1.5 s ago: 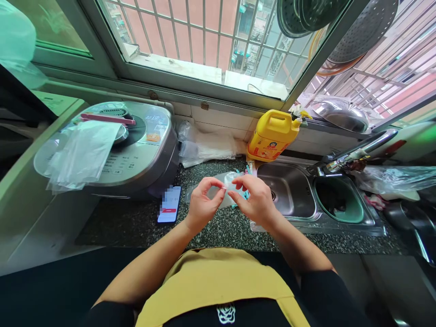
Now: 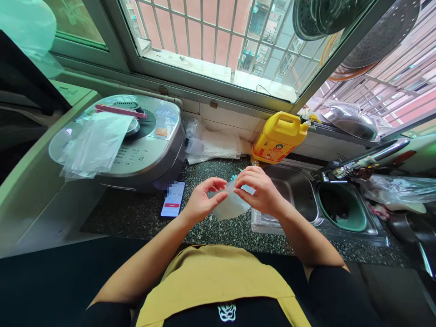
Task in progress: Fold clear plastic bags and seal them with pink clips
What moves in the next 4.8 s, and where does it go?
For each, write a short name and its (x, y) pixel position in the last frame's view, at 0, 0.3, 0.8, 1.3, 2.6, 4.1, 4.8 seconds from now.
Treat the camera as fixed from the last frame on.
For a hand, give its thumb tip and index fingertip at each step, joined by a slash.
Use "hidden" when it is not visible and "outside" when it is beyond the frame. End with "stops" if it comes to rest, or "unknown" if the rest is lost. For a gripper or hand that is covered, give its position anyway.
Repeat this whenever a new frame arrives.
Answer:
clear plastic bag: (230, 203) (233, 200) (233, 200) (235, 187) (243, 199) (214, 188) (218, 187)
left hand: (230, 193)/(228, 186) (228, 191)/(227, 197) (223, 196)/(220, 201) (212, 204)/(211, 197) (238, 192)/(237, 181) (205, 167)/(201, 174) (207, 166)/(205, 173)
right hand: (233, 189)/(237, 193) (233, 190)/(236, 188) (239, 182)/(241, 188) (250, 171)/(251, 173) (236, 184)/(237, 187) (238, 188)/(237, 189) (239, 199)/(243, 202)

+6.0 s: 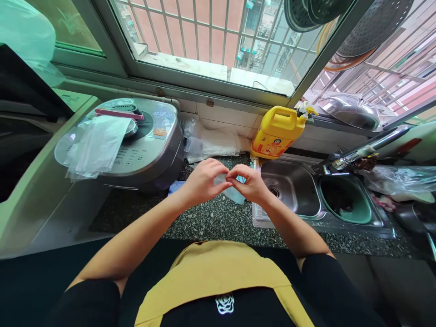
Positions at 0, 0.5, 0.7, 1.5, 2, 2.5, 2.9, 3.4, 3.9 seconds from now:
clear plastic bag: (230, 189) (224, 183) (222, 183) (217, 186) (217, 189) (223, 191) (223, 191) (219, 186) (216, 191)
left hand: (230, 184)/(228, 176) (221, 173)/(220, 178) (216, 171)/(215, 176) (213, 175)/(210, 180) (214, 179)/(211, 183) (219, 186)/(220, 182) (204, 186)/(204, 180) (207, 173)/(207, 180) (217, 181)/(212, 185)
right hand: (225, 178)/(226, 182) (243, 183)/(236, 193) (236, 188)/(236, 193) (246, 177)/(241, 183) (237, 188)/(235, 193) (226, 180)/(228, 184) (242, 176)/(243, 179) (237, 179)/(238, 180) (217, 176)/(220, 178)

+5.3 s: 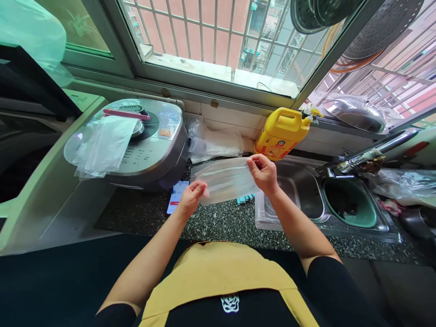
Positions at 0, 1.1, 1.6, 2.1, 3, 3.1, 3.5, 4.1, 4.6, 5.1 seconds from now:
clear plastic bag: (223, 180) (227, 191) (226, 185) (235, 194) (230, 196) (230, 192) (228, 184) (234, 207) (231, 205) (210, 203)
left hand: (206, 185)/(206, 187) (222, 177)/(218, 181) (214, 177)/(211, 177) (210, 182)/(209, 182) (201, 167)/(200, 170) (200, 168)/(199, 170) (205, 168)/(202, 172) (209, 184)/(211, 188) (223, 176)/(224, 179) (201, 186)/(202, 188)
right hand: (247, 160)/(247, 164) (247, 190)/(244, 187) (243, 179)/(242, 185) (263, 187)/(258, 189) (262, 176)/(252, 177) (263, 172)/(254, 172) (259, 171)/(251, 175) (282, 183)/(266, 187) (245, 170)/(241, 178) (216, 183)/(216, 187)

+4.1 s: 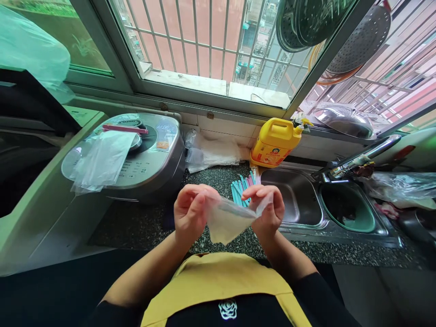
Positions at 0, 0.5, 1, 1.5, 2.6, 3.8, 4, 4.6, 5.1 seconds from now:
clear plastic bag: (228, 218) (227, 215) (207, 213) (218, 217) (220, 210) (226, 216) (225, 216) (224, 202) (221, 202)
left hand: (203, 197)/(206, 200) (219, 186)/(220, 188) (199, 196)/(199, 198) (190, 208)/(191, 210) (199, 191)/(199, 192) (226, 195)/(230, 190) (228, 199)/(230, 201) (217, 194)/(218, 195) (217, 195)/(217, 196)
right hand: (274, 193)/(259, 197) (240, 180)/(236, 188) (214, 192)/(214, 196) (247, 204)/(244, 209) (252, 187)/(238, 184) (225, 198)/(223, 201) (225, 202)/(222, 202) (231, 213)/(227, 206) (229, 207)/(229, 190)

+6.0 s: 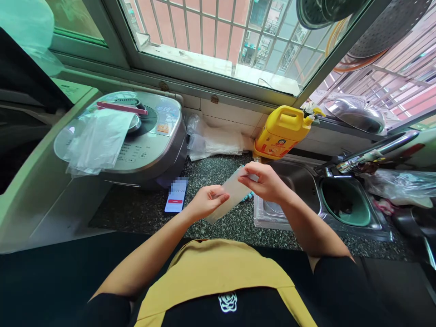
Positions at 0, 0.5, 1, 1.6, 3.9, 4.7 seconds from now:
clear plastic bag: (230, 193) (232, 189) (223, 193) (223, 185) (234, 199) (228, 208)
left hand: (232, 195)/(228, 201) (225, 207)/(221, 212) (231, 193)/(228, 188) (226, 172)/(223, 178) (236, 194)/(235, 199) (228, 201)/(226, 209)
right hand: (239, 178)/(246, 183) (245, 170)/(249, 175) (227, 182)/(230, 185) (226, 186)/(223, 183) (251, 198)/(250, 189) (235, 200)/(236, 199)

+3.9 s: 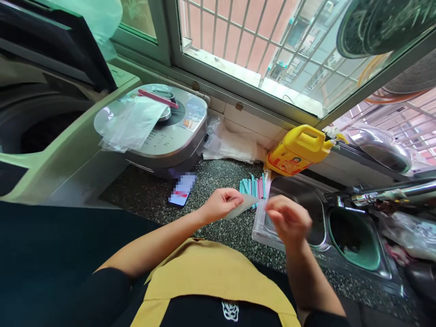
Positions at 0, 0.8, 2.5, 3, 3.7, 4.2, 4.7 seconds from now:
clear plastic bag: (241, 205) (233, 213) (235, 196) (233, 196) (237, 195) (241, 196) (206, 200)
pink sealing clip: hidden hidden (262, 183) (263, 181) (242, 183) (241, 183) (239, 187)
left hand: (244, 201)/(242, 205) (235, 206)/(230, 213) (236, 192)/(230, 196) (234, 191)/(230, 192) (236, 196)/(233, 189) (233, 209)/(243, 210) (204, 190)/(207, 194)
right hand: (261, 208)/(261, 199) (242, 207)/(242, 206) (257, 190)/(257, 192) (264, 189)/(261, 190) (246, 194)/(244, 198) (246, 196)/(244, 199) (239, 197)/(236, 198)

